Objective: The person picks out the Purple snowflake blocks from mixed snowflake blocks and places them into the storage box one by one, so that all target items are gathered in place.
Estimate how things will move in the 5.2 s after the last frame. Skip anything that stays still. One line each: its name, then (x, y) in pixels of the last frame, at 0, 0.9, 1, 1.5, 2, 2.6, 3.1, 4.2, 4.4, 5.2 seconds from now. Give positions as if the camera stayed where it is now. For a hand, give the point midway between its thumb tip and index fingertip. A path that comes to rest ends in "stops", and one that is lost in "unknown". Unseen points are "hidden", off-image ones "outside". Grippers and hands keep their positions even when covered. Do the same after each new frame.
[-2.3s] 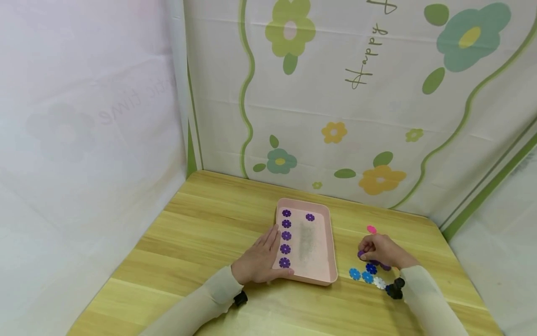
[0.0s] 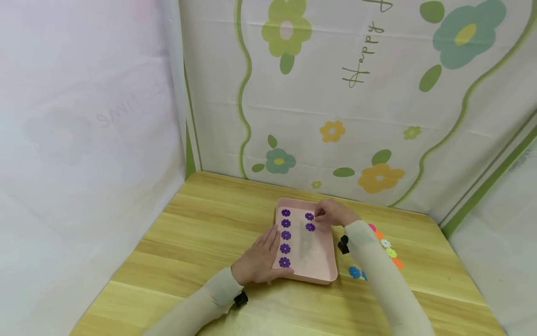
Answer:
purple snowflake block: (374, 258) (374, 258) (374, 258) (374, 258) (375, 257) (369, 252) (360, 240) (311, 237) stops
right hand: (316, 222) (377, 252) (380, 257) (376, 262) (375, 263) (372, 258) (362, 240) (313, 235) (312, 235) (324, 231)

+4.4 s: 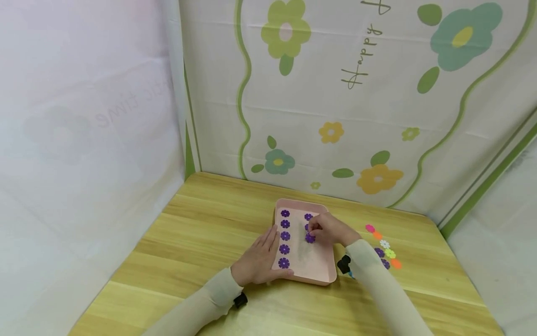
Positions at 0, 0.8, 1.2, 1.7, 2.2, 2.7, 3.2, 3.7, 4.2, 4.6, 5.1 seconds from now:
purple snowflake block: (379, 252) (379, 252) (379, 252) (379, 252) (379, 251) (372, 250) (346, 241) (319, 245) (312, 251) stops
right hand: (311, 236) (324, 231) (359, 239) (381, 253) (378, 255) (376, 253) (350, 242) (322, 244) (313, 251) (312, 250) (334, 240)

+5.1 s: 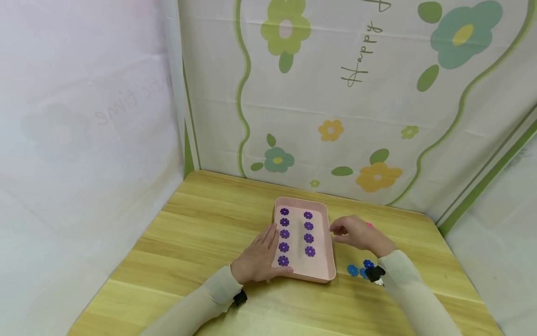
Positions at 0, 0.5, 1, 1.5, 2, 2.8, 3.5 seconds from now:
purple snowflake block: (383, 261) (383, 261) (383, 261) (382, 260) (377, 259) (332, 253) (313, 265)
right hand: (333, 238) (376, 248) (385, 262) (385, 266) (381, 261) (335, 253) (313, 262)

